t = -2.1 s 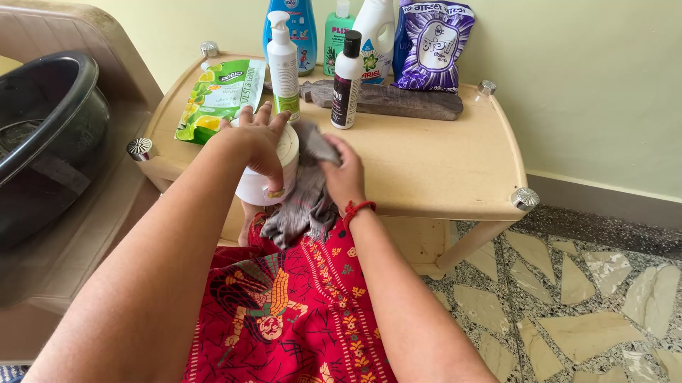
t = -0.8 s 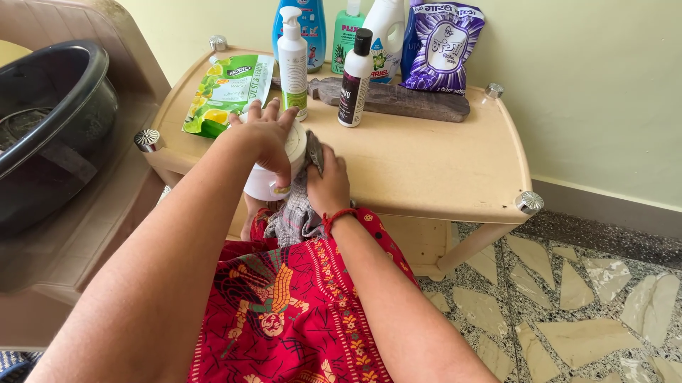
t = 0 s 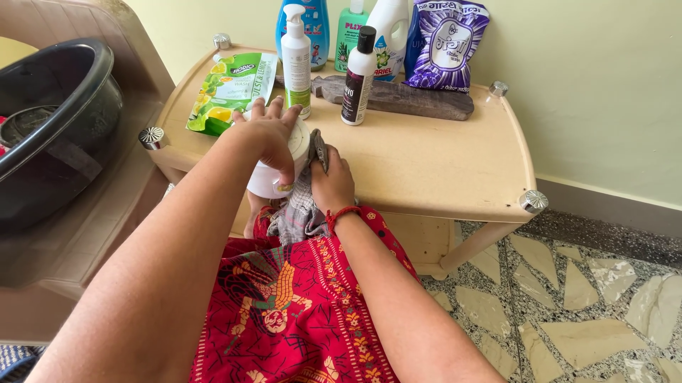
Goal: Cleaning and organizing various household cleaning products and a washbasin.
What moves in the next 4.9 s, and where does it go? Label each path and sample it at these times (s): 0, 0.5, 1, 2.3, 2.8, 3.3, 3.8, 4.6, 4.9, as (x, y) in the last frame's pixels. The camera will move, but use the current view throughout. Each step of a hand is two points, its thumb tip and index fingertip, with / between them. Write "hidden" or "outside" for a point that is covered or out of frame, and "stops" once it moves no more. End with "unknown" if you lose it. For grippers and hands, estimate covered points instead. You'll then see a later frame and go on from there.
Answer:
left hand: (281, 184)/(297, 103) (282, 185)/(296, 102) (282, 185)/(297, 102) (283, 187)/(296, 103) (280, 186)/(295, 103) (282, 186)/(296, 103) (273, 182)/(305, 104) (296, 187)/(312, 118) (291, 184)/(314, 120)
right hand: (316, 161)/(322, 145) (317, 150)/(330, 127) (319, 149)/(332, 127) (320, 148)/(331, 122) (315, 149)/(326, 119) (317, 155)/(312, 137) (317, 162)/(315, 150) stops

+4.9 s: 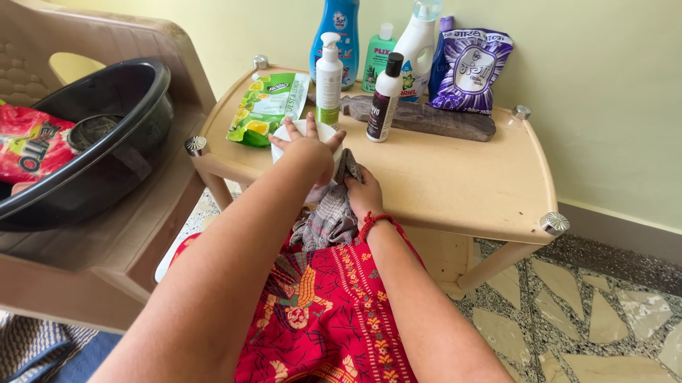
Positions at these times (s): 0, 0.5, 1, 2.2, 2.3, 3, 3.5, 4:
grey checked cloth: (330, 209) (335, 207) (326, 209) (335, 201) (337, 195) (334, 206) stops
left hand: (318, 192)/(343, 133) (352, 183)/(344, 133) (330, 182)/(342, 129) (330, 172)/(342, 128) (328, 171)/(341, 127) (323, 172)/(328, 120) stops
right hand: (346, 174)/(343, 164) (349, 173)/(344, 162) (316, 196)/(341, 161) (354, 159)/(346, 160) (359, 155)/(355, 148) (348, 174)/(351, 163) (348, 172)/(352, 155) (348, 177)/(356, 152)

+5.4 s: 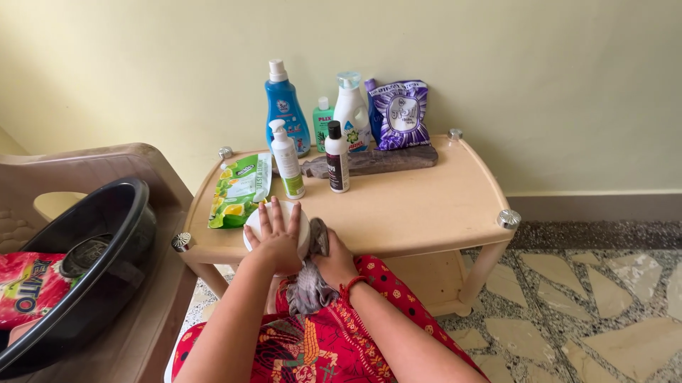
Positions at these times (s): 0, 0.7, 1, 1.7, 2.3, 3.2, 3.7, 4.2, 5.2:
grey checked cloth: (310, 273) (307, 275) (302, 257) (306, 272) (308, 274) (311, 253) (312, 255) (313, 267) (312, 261)
left hand: (293, 263)/(296, 201) (286, 268)/(300, 198) (288, 269)/(295, 199) (296, 268)/(293, 195) (297, 236)/(280, 195) (310, 241)/(287, 198) (295, 255)/(288, 198) (299, 260)/(288, 197) (306, 267)/(290, 197)
right hand: (314, 256)/(319, 226) (314, 256)/(317, 222) (309, 245)/(311, 204) (312, 257)/(317, 223) (314, 255)/(318, 222) (314, 234)/(322, 200) (318, 239)/(325, 203) (322, 242)/(321, 214) (323, 240)/(322, 205)

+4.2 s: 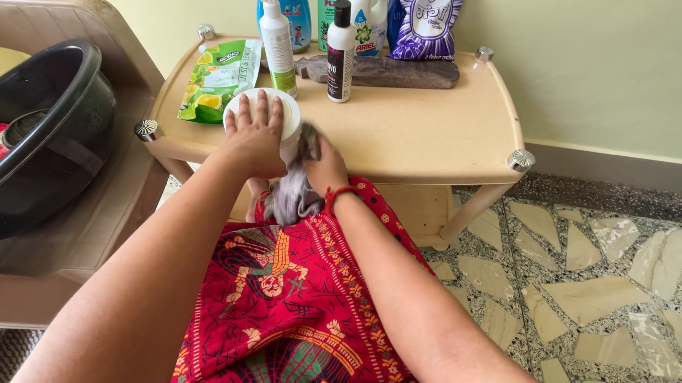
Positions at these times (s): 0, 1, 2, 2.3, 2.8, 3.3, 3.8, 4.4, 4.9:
grey checked cloth: (295, 184) (296, 178) (299, 163) (299, 180) (300, 175) (308, 160) (309, 154) (305, 171) (309, 166)
left hand: (281, 174)/(274, 96) (288, 183)/(277, 97) stops
right hand: (309, 159)/(311, 125) (310, 156)/(315, 113) (304, 148)/(320, 105) (305, 160)/(316, 125) (306, 155)/(316, 119) (312, 144)/(314, 117) (320, 135)/(317, 121) (310, 151)/(312, 130) (313, 149)/(314, 128)

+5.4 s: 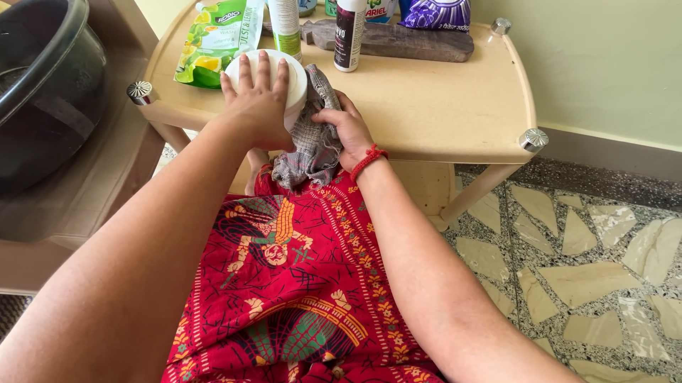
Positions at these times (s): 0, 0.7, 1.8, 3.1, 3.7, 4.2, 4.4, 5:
white round plastic tub: (266, 93) (263, 92) (263, 92) (256, 91) (253, 95) (249, 90) (252, 83) (239, 80)
grey checked cloth: (311, 132) (311, 113) (296, 141) (288, 125) (288, 130) (285, 136) (290, 142) (271, 101)
left hand: (289, 153)/(280, 58) (295, 140)/(280, 58) (275, 144)/(281, 56) (271, 134)/(276, 53) (229, 160)/(255, 77) (262, 95)/(249, 60) (261, 88)/(251, 58) (235, 81)/(201, 55)
right hand: (317, 115)/(318, 91) (311, 105)/(327, 62) (304, 124)/(308, 101) (305, 117)/(308, 71) (281, 119)/(287, 66) (277, 67)/(294, 69) (300, 61)/(299, 72) (261, 55)/(260, 29)

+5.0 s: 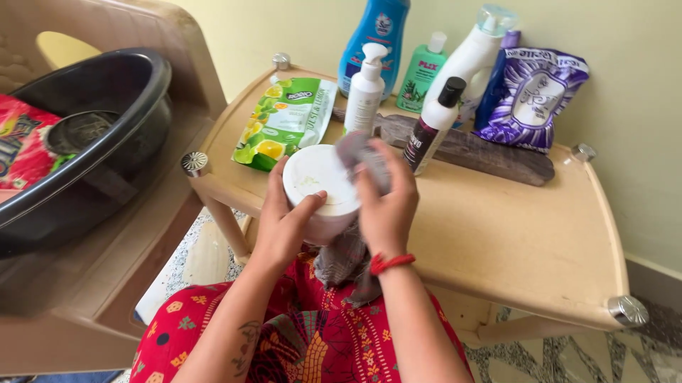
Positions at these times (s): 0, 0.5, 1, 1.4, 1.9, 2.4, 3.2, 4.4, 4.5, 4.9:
white round plastic tub: (323, 191) (330, 198) (326, 196) (327, 195) (329, 197) (427, 159) (514, 192) (495, 208) stops
grey checked cloth: (355, 223) (364, 241) (355, 256) (358, 246) (380, 247) (380, 247) (387, 233) (379, 237) stops
left hand: (321, 196)/(288, 156) (313, 205)/(308, 160) (311, 187)/(287, 165) (305, 185)/(298, 183) (297, 185)/(300, 178) (346, 195)/(332, 145) (417, 259)/(410, 212) (226, 190)/(163, 153) (195, 190)/(113, 155) (120, 216)/outside
right hand: (354, 173)/(362, 148) (392, 185)/(394, 165) (383, 191)/(379, 179) (377, 209)/(388, 189) (318, 255)/(378, 165) (399, 197)/(463, 144) (456, 208)/(557, 192) (300, 201)/(323, 166) (299, 203)/(321, 168) (285, 211)/(305, 174)

